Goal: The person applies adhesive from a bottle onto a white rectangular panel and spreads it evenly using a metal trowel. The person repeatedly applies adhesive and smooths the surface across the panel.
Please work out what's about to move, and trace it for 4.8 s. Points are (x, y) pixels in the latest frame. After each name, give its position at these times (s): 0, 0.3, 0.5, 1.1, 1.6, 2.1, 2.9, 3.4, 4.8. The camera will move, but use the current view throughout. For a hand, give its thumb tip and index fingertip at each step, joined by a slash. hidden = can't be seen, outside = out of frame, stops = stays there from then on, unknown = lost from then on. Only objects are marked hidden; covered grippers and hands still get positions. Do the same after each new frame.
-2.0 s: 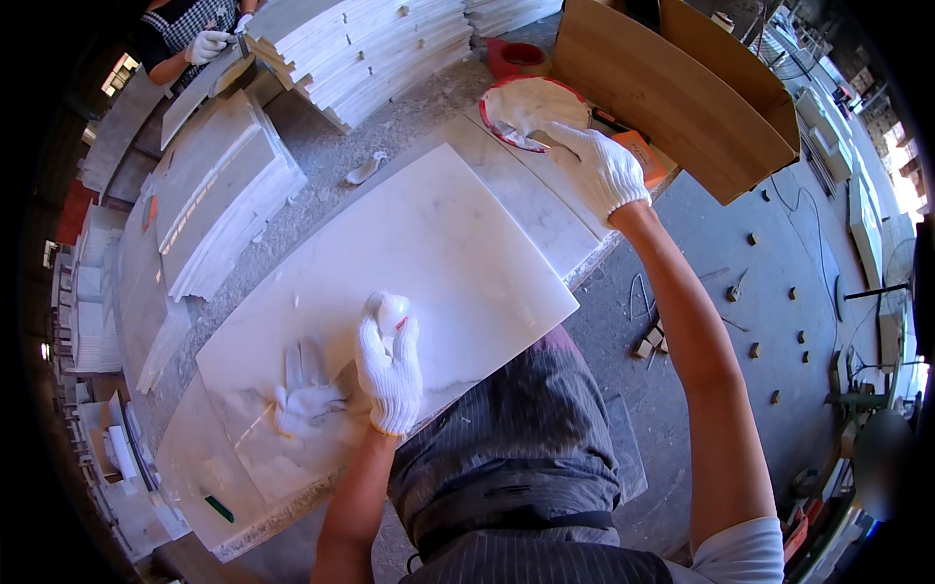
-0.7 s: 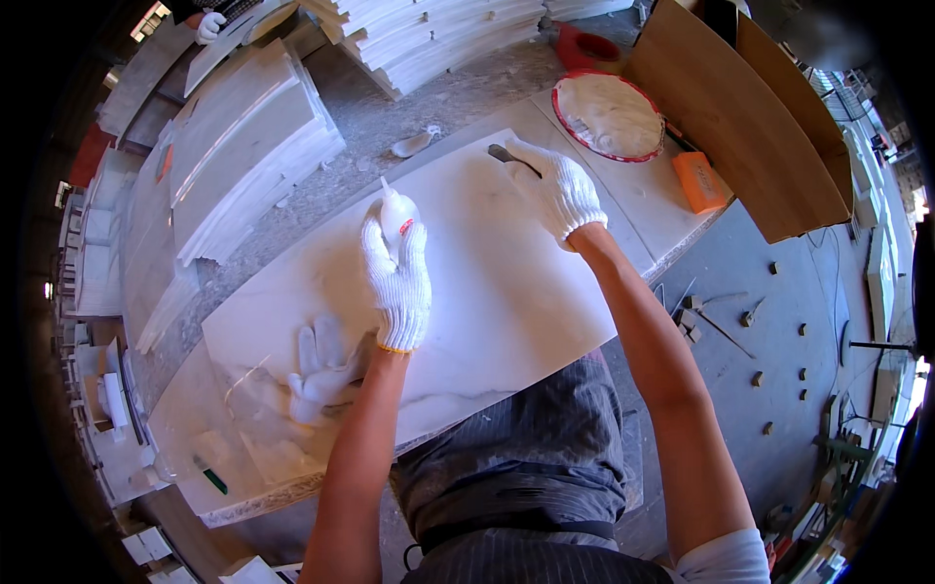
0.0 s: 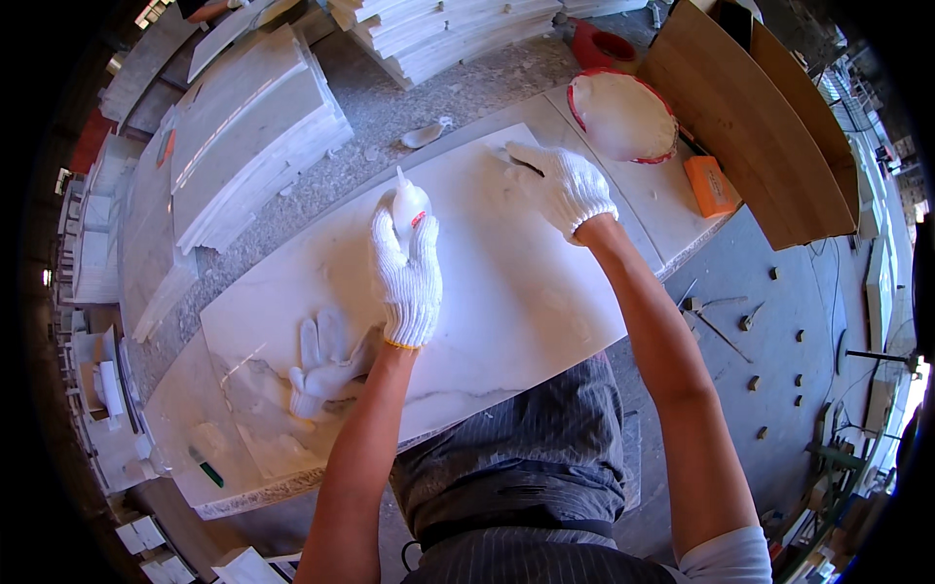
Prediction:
small white glue bottle with red label: (409, 204) (413, 202) (407, 208) (413, 197) (413, 200) (435, 169) (447, 148) (448, 150) (427, 130)
flat metal scraper blade: (517, 161) (514, 154) (502, 164) (518, 149) (515, 149) (533, 183) (532, 185) (532, 185) (584, 180)
left hand: (428, 219)/(395, 195) (432, 216)/(399, 194) (427, 219)/(395, 196) (429, 213)/(400, 192) (428, 213)/(402, 191) (436, 190)/(421, 158) (421, 159)/(431, 128) (422, 161)/(432, 129) (429, 149)/(412, 124)
right hand: (524, 173)/(516, 154) (515, 167)/(507, 150) (516, 184)/(504, 170) (518, 158)/(507, 142) (519, 166)/(503, 145) (555, 213)/(547, 182) (546, 218)/(541, 186) (545, 218)/(542, 185) (605, 220)/(604, 186)

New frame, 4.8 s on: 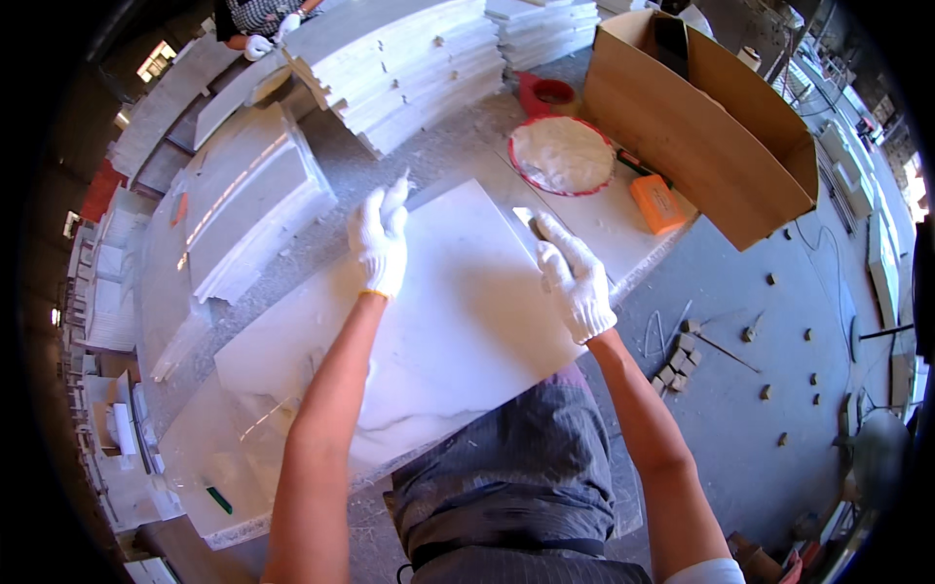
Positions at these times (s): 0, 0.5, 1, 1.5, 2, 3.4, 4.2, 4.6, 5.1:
small white glue bottle with red label: (396, 194) (487, 155) (493, 159) (493, 159) (493, 159) hidden hidden hidden hidden
flat metal scraper blade: (527, 220) (625, 394) (644, 395) (642, 389) (640, 382) (540, 327) (526, 325) (511, 329) (508, 330)
left hand: (402, 210)/(385, 190) (494, 163)/(474, 152) (476, 207)/(446, 175) (517, 312)/(506, 261) (548, 395)/(566, 352) (495, 430)/(501, 405) (487, 419)/(496, 399) stops
right hand: (549, 253)/(548, 223) (623, 414)/(623, 390) (638, 408)/(625, 407) (617, 407)/(604, 397) (633, 403)/(617, 396) (580, 346)/(563, 325) (564, 322)/(540, 309) (549, 327)/(529, 314) (547, 330)/(522, 316)

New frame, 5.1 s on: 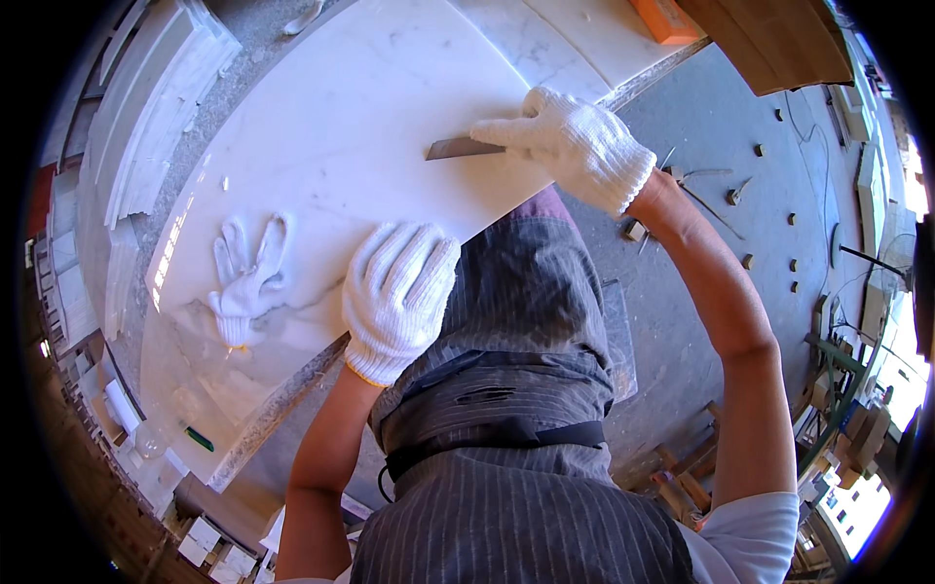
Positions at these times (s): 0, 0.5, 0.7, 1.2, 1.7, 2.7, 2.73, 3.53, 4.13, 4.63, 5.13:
flat metal scraper blade: (463, 147) (470, 140) (467, 142) (469, 164) (458, 145) (467, 139) (467, 138) (468, 156) (474, 131) (474, 132) (482, 132)
right hand: (517, 145)/(481, 127) (526, 145)/(486, 126) (523, 150)/(492, 127) (539, 168)/(496, 139) (514, 141)/(476, 125) (530, 151)/(490, 125) (530, 150)/(490, 122) (531, 154)/(487, 135) (539, 153)/(499, 117) (533, 168)/(506, 130) (531, 174)/(512, 136)

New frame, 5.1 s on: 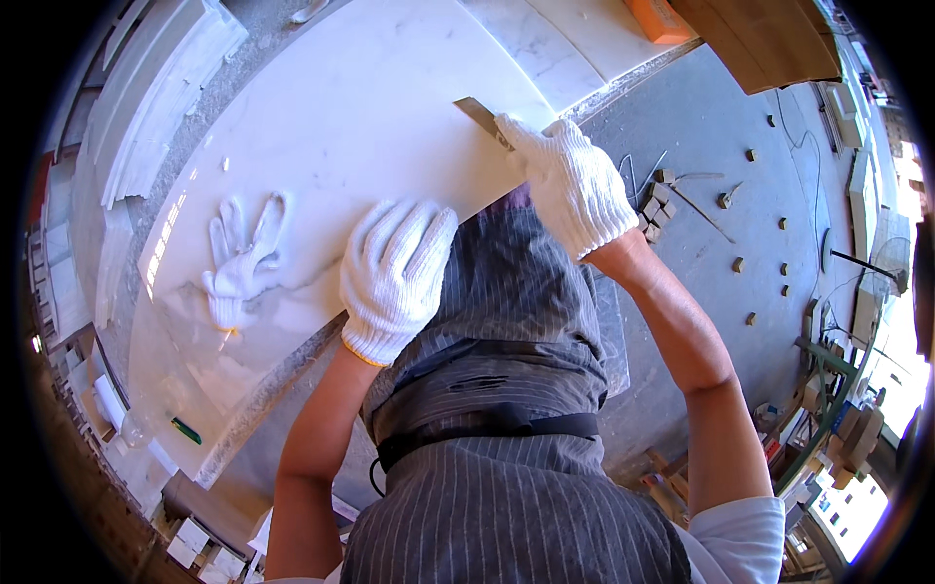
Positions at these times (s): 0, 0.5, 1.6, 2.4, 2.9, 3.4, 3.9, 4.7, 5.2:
flat metal scraper blade: (482, 118) (482, 97) (475, 113) (456, 100) (432, 8) (394, 1) outside outside (349, 8)
left hand: (437, 244)/(444, 216) (442, 237)/(441, 196) (448, 253)/(437, 183) (452, 251)/(441, 187) (385, 109)/(363, 77) (360, 54)/(329, 33) (352, 47)/(321, 25) stops
right hand: (529, 160)/(511, 123) (518, 129)/(511, 105) (495, 142)/(490, 106) (488, 139)/(473, 96) (443, 35)/(440, 2) (397, 31)/(396, 4) (404, 22)/outside (398, 24)/(399, 10) (367, 21)/(356, 9)

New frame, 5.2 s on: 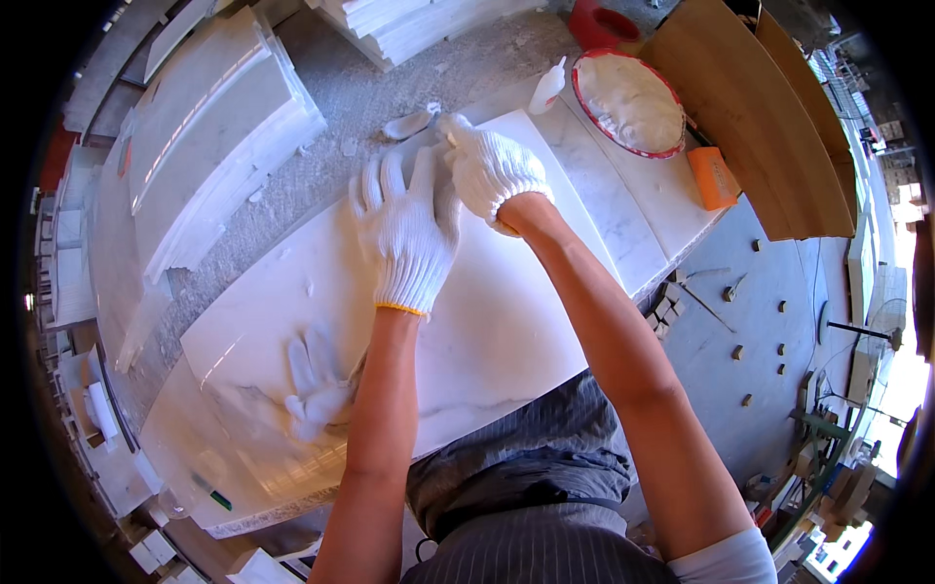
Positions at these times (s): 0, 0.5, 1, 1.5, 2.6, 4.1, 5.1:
flat metal scraper blade: (444, 131) (490, 132) (477, 151) (640, 338) (562, 373) (577, 286) (559, 277)
right hand: (464, 156)/(449, 132) (512, 154)/(495, 129) (511, 171)/(486, 149) (669, 386)/(652, 322) (585, 419)/(584, 377) (614, 310)/(603, 287) (598, 314)/(588, 283)

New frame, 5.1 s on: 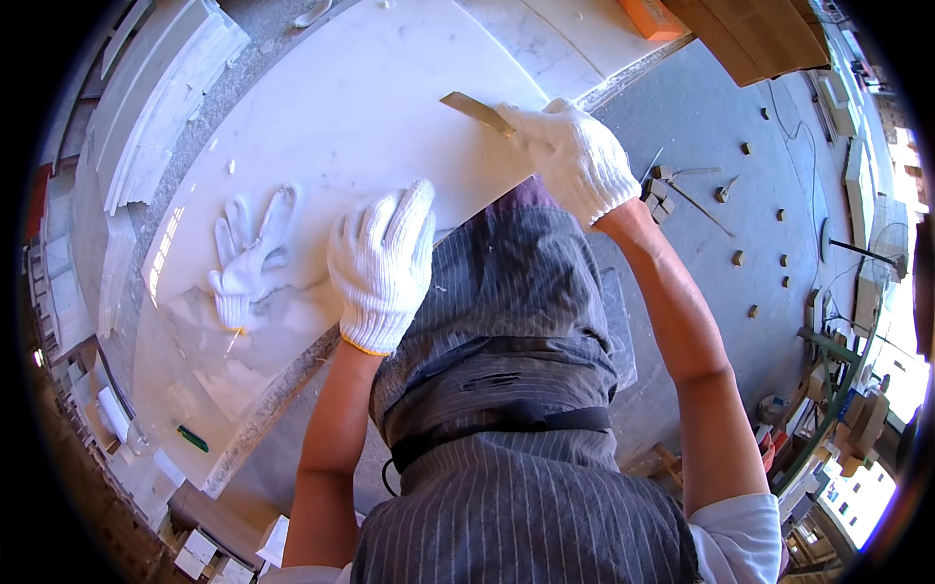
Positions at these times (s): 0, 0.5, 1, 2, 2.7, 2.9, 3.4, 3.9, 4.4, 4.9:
flat metal scraper blade: (476, 112) (472, 112) (462, 139) (470, 119) (461, 136) (460, 134) (469, 119) (471, 120) (472, 115) (542, 251)
right hand: (532, 148)/(513, 115) (531, 129)/(503, 108) (525, 136)/(492, 116) (531, 139)/(503, 113) (522, 143)/(492, 120) (517, 144)/(489, 118) (527, 136)/(498, 106) (527, 136)/(498, 112) (530, 127)/(505, 109) (583, 283)/(563, 236)

